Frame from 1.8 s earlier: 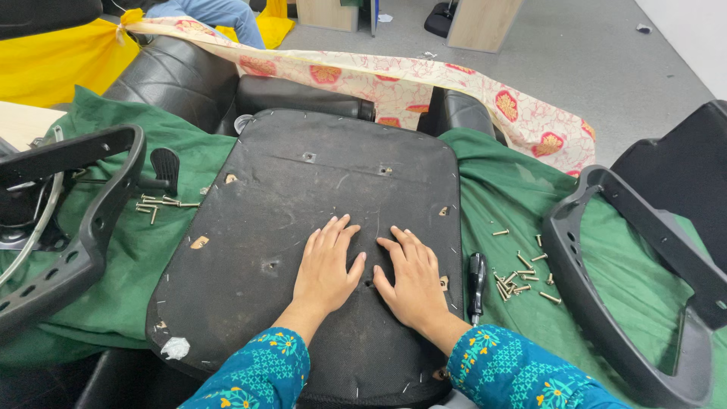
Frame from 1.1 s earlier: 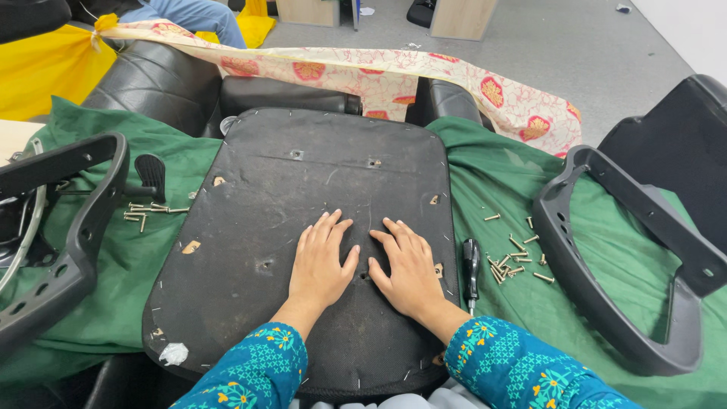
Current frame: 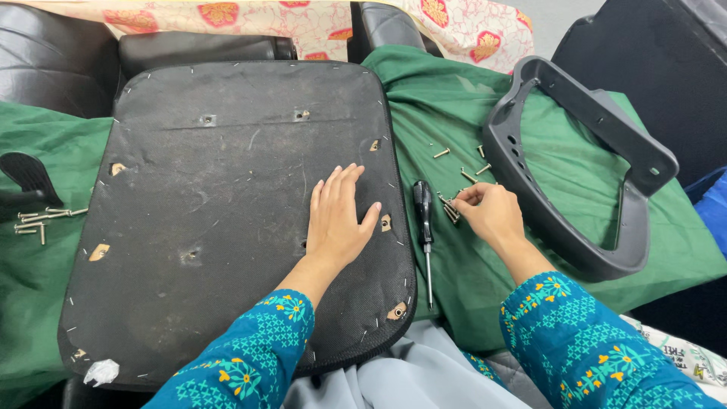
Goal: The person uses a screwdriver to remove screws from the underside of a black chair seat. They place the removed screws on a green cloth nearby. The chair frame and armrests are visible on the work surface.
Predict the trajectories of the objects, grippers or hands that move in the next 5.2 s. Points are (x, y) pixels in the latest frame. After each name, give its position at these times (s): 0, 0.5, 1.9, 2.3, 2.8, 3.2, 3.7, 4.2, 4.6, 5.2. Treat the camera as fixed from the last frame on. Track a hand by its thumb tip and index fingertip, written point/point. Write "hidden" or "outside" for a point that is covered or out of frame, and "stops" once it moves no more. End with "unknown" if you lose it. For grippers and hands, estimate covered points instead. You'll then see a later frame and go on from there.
black-handled screwdriver: (425, 227) (425, 227) (425, 227) (430, 218) (456, 110) (425, 129) (422, 152) (427, 155) (404, 140) (390, 158)
silver screw: (451, 203) (446, 205) (388, 214) stops
left hand: (375, 206)/(358, 169) (363, 206)/(366, 189) (387, 222)/(377, 217) (388, 222)/(378, 217) (386, 224)/(377, 219) (385, 223)/(376, 218) (387, 225)/(377, 219) (386, 224)/(378, 218) (386, 225)/(381, 217) (392, 219)/(379, 216)
right hand: (459, 204)/(463, 200) (451, 211)/(458, 207) (426, 200)/(438, 190) (421, 215)/(437, 194) (444, 112)/(465, 88) (408, 144)/(441, 109) (407, 161)/(436, 131) (399, 170)/(429, 122) (393, 148)/(417, 77) (378, 152)/(379, 102)

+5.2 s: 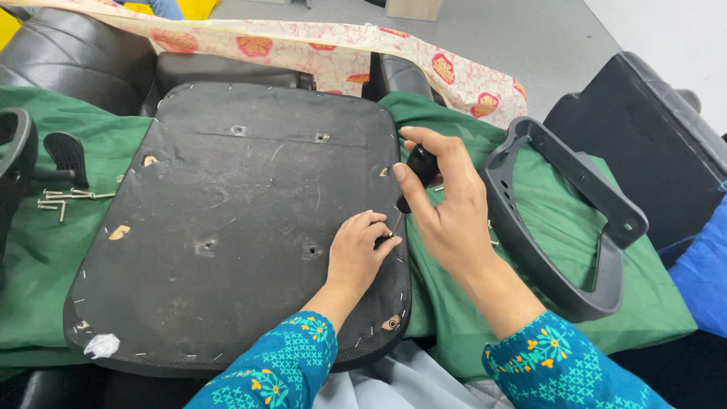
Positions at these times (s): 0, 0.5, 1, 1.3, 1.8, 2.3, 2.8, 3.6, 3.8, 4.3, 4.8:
black-handled screwdriver: (418, 173) (410, 183) (404, 189) (403, 175) (405, 196) (406, 194) (407, 201) (407, 197) (408, 192) (409, 196) (410, 199)
right hand: (403, 170)/(410, 128) (399, 175)/(394, 144) (391, 188)/(380, 154) (402, 169)/(388, 133) (401, 167)/(395, 137) (392, 162)/(392, 140) (398, 169)/(389, 148) (412, 169)/(398, 143) (415, 164)/(401, 135) (398, 173)/(402, 151) (411, 171)/(407, 149)

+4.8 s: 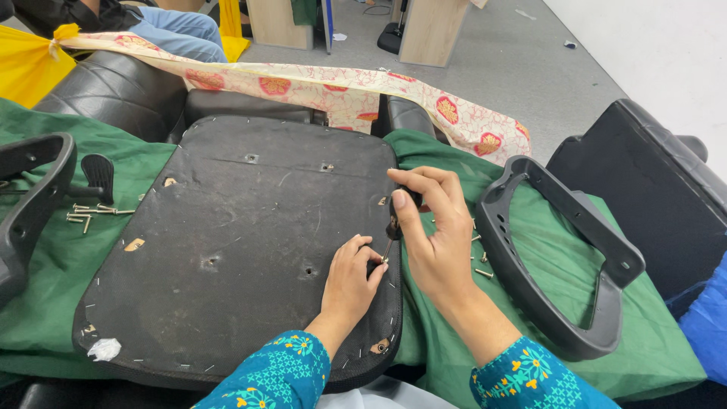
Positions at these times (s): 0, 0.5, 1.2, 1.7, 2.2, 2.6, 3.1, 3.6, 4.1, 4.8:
right hand: (399, 195)/(395, 174) (400, 195)/(396, 174) (404, 190)/(395, 166) (396, 193)/(396, 171) (398, 191)/(389, 175) (392, 193)/(383, 173) (400, 186)/(390, 167) (408, 183)/(398, 162) (412, 190)/(401, 168) (407, 187)/(399, 170)

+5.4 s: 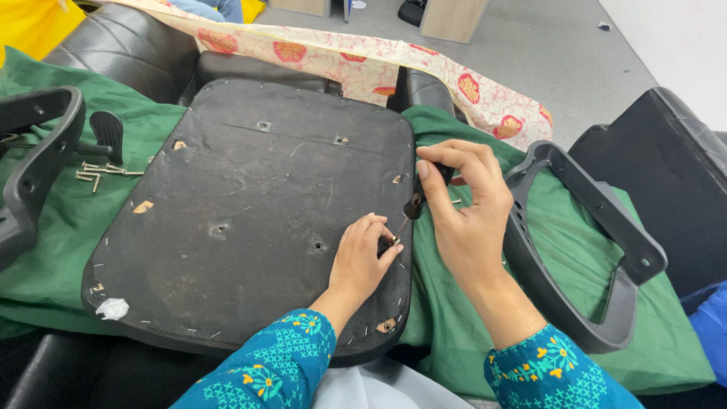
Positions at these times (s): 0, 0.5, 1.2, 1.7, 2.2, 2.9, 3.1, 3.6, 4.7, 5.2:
left hand: (399, 248)/(387, 241) (395, 245)/(387, 240) (394, 246)/(386, 240) (392, 248)/(386, 241) (394, 248)/(385, 241) (380, 254)/(359, 212) (367, 243)/(356, 212) (363, 240)/(356, 214) stops

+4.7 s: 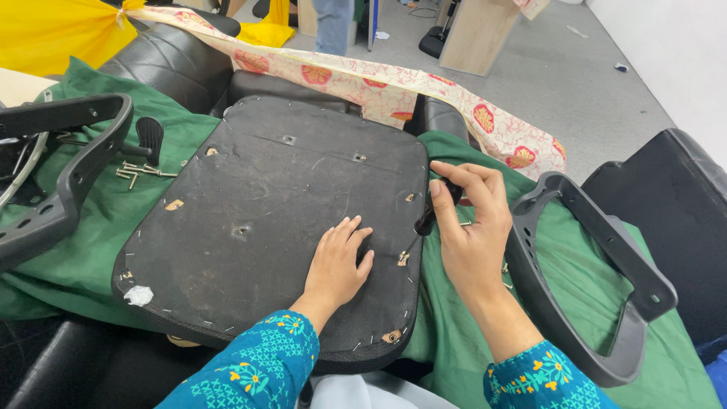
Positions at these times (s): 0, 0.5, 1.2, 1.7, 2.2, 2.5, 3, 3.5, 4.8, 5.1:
left hand: (370, 253)/(367, 229) (369, 253)/(366, 229) (369, 252)/(365, 229) (367, 252)/(364, 228) (367, 252)/(365, 228) (384, 264)/(377, 235) (407, 261)/(396, 253) stops
right hand: (435, 184)/(438, 164) (439, 183)/(436, 162) (435, 184)/(435, 165) (444, 185)/(438, 165) (449, 195)/(439, 170) (445, 189)/(440, 171) (461, 191)/(450, 162) (457, 186)/(448, 164) (447, 180)/(446, 160) (444, 182)/(444, 161)

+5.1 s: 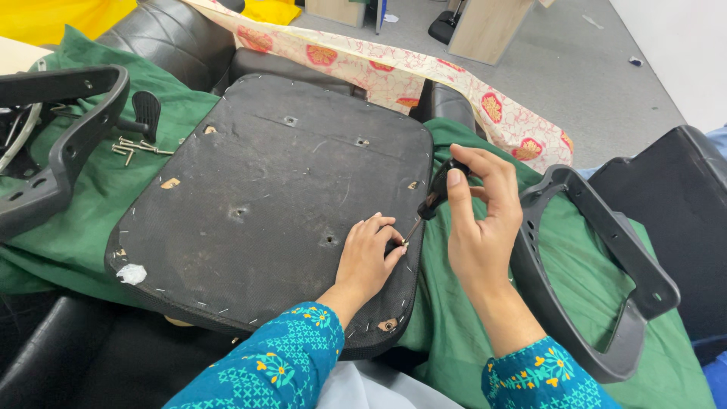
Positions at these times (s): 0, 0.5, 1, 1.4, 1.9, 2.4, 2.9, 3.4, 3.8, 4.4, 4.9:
black-handled screwdriver: (434, 199) (436, 206) (433, 210) (438, 205) (437, 202) (437, 206) (443, 202) (442, 200) (445, 198) stops
left hand: (403, 249)/(397, 243) (394, 254)/(389, 234) (329, 221)/(313, 188) (329, 219)/(313, 188) (326, 217)/(312, 188) stops
right hand: (452, 172)/(453, 150) (452, 173)/(453, 150) (445, 180)/(450, 154) (457, 175)/(456, 146) (460, 169)/(455, 147) (452, 171)/(451, 161) (471, 175)/(458, 151) (458, 172)/(462, 145) (467, 173)/(470, 145) (473, 169)/(475, 149) (475, 173)/(473, 151)

